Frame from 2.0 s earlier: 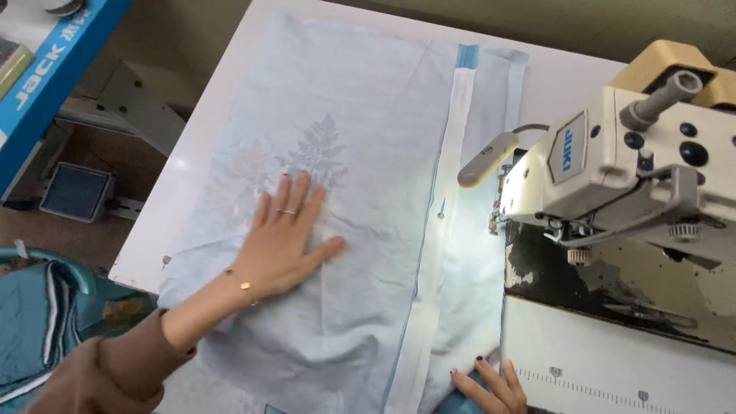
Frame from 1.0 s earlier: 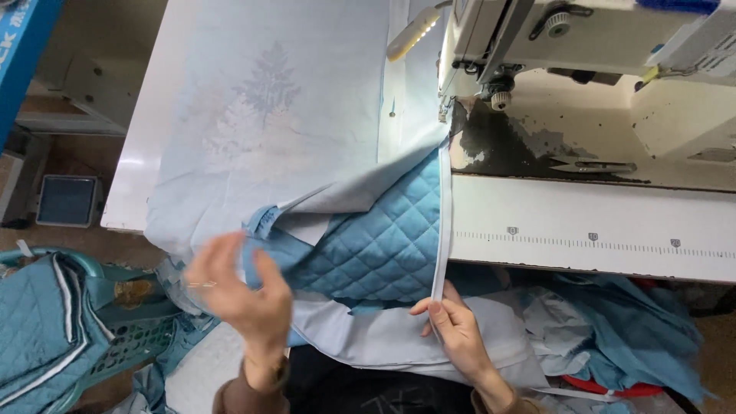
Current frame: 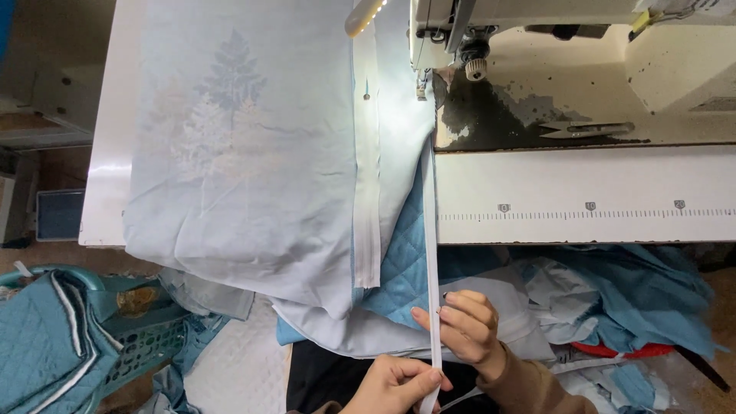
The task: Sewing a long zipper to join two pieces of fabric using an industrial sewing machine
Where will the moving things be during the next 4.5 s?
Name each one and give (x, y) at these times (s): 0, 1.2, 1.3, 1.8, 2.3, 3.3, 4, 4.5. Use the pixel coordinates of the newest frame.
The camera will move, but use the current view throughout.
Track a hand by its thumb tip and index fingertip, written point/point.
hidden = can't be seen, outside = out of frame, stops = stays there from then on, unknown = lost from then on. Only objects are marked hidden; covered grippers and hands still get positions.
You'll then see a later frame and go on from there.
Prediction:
light blue zippered fabric cover with teal quilted layer: (282, 127) (265, 139) (261, 138) (277, 130) (283, 128) (293, 83) (261, 3) (253, 8)
long white piping strip: (434, 276) (420, 250) (420, 250) (431, 342) hidden hidden (419, 139) (423, 142)
left hand: (443, 371)/(449, 390) (292, 245)/(288, 211) (287, 232)/(289, 215) (405, 326)/(408, 322) (425, 324)/(418, 321) (418, 27)/(409, 11) outside outside
right hand: (414, 309)/(419, 312) (404, 319)/(407, 320) (403, 320)/(408, 320) (430, 323)/(420, 314) (429, 318)/(432, 306) (439, 286)/(425, 270) (412, 118)/(405, 127) (401, 121)/(404, 113)

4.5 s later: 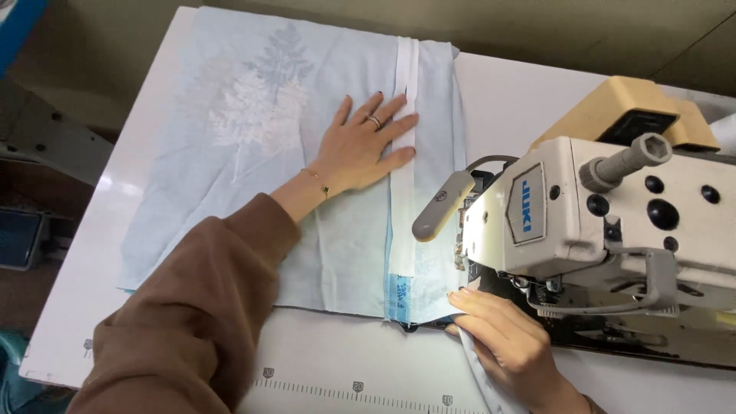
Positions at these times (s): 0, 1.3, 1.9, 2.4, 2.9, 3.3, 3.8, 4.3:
light blue zippered fabric cover with teal quilted layer: (305, 161) (340, 150) (341, 151) (338, 149) stops
long white piping strip: (477, 368) (458, 367) (490, 391) (480, 395) (473, 389) (474, 388) (471, 387) (469, 396)
metal thread snips: (627, 338) (627, 338) (620, 326) (481, 308) (474, 308) (472, 309) (475, 310) (569, 322)
left hand: (418, 151)/(420, 118) (447, 305)/(453, 302) (458, 311)/(470, 308) (462, 341)/(474, 291) (465, 344)/(471, 287) (466, 349)/(472, 286) (466, 352)/(475, 285) (453, 356)/(476, 288)
right hand: (451, 328)/(455, 320) outside/(447, 411) (634, 348)/(606, 318) (481, 332)/(478, 308) (474, 314)/(476, 308) (475, 312)/(480, 298) (482, 311)/(477, 309) (528, 324)/(537, 314)

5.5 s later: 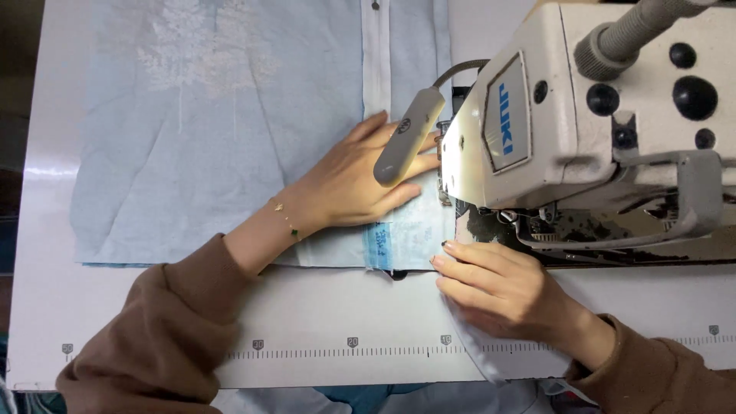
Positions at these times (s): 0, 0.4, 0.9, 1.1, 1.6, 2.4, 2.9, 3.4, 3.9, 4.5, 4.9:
light blue zippered fabric cover with teal quilted layer: (267, 90) (256, 69) (248, 46) (238, 37) (241, 45) (239, 71) (263, 75) (231, 413) (222, 402) (203, 341) (222, 355)
long white piping strip: (471, 345) (481, 346) (478, 328) (490, 351) (481, 333) (500, 314) (516, 296) (543, 326) (544, 287) (506, 290) (502, 356)
left hand: (414, 183)/(433, 170) (408, 172)/(435, 146) (401, 139)/(420, 113) (397, 195)/(412, 154) (402, 194)/(380, 202) (389, 200)/(381, 201) (160, 191)/(191, 162) outside (490, 297)/(437, 259) (454, 261)/(434, 257) (457, 258)/(445, 263)
right hand: (450, 292)/(440, 282) (452, 280)/(431, 261) (460, 288)/(436, 252) (463, 324)/(438, 273) (452, 303)/(431, 302) (459, 345)/(441, 283) (463, 257)/(474, 253) (484, 270)/(491, 257) (494, 247)/(498, 230) (469, 259)/(476, 249) (474, 309)/(460, 297)

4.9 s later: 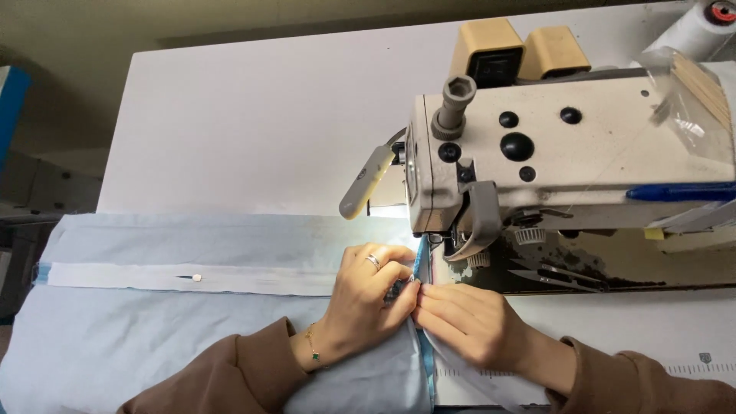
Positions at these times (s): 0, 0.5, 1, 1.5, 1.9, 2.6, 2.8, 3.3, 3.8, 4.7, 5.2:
light blue zippered fabric cover with teal quilted layer: (219, 351) (203, 353) (197, 361) (195, 349) (203, 336) (199, 330) (193, 348) (212, 369) (208, 392) outside outside
long white piping strip: (466, 370) (459, 376) (456, 353) (456, 353) (456, 353) (456, 353) (472, 349) (479, 381) (464, 385) outside outside
left hand: (414, 278)/(403, 283) (414, 279)/(409, 287) (416, 315)/(414, 292) (392, 279)/(406, 245) (398, 273)/(410, 241) (390, 268)/(406, 247) (376, 384)/(376, 347) outside outside outside outside
right hand: (427, 321)/(417, 311) (421, 330)/(408, 318) (443, 280)/(426, 267) (428, 268)/(410, 252) (429, 266)/(419, 244) (439, 274)/(431, 268) (497, 358)/(496, 343) outside outside unknown

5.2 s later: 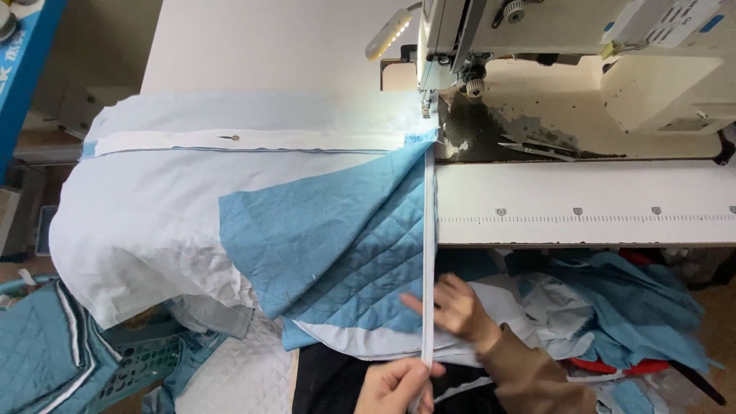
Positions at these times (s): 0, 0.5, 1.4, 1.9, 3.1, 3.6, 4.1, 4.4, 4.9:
light blue zippered fabric cover with teal quilted layer: (247, 207) (260, 207) (244, 213) (248, 195) (250, 92) (256, 81) (245, 141) (242, 160) (249, 190)
long white piping strip: (429, 270) (435, 275) (413, 365) (415, 350) hidden hidden hidden (443, 270) (448, 295)
right hand: (421, 293)/(401, 295) (420, 335)/(413, 338) (425, 344)/(416, 339) (426, 340)/(427, 342) (416, 142)/(418, 115) (420, 118)/(419, 87) (475, 287)/(476, 282) (431, 288)/(431, 269) (435, 319)/(427, 302)

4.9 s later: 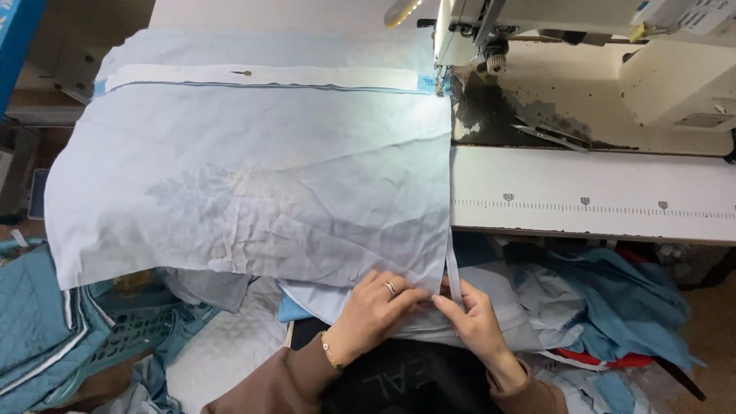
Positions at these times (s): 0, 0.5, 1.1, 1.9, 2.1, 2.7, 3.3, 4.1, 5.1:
light blue zippered fabric cover with teal quilted layer: (259, 149) (263, 150) (263, 148) (275, 148) (279, 147) (258, 149) (257, 145) (283, 168) (255, 155)
long white piping strip: (453, 274) (452, 271) (455, 252) (441, 241) (444, 239) (442, 214) (440, 294) hidden hidden
left hand: (416, 293)/(423, 288) (422, 298)/(418, 290) (414, 300)/(413, 294) (437, 297)/(428, 277) (437, 294)/(420, 262) (350, 179)/(320, 157) (418, 287)/(426, 280) (44, 233)/(43, 266) (121, 111)/(110, 103)
right hand: (437, 298)/(429, 281) (437, 297)/(428, 284) (459, 351)/(443, 373) (428, 365)/(421, 356) (464, 314)/(451, 295) (439, 287)/(427, 278) (440, 292)/(438, 290) (498, 316)/(484, 275) (440, 282)/(426, 282)

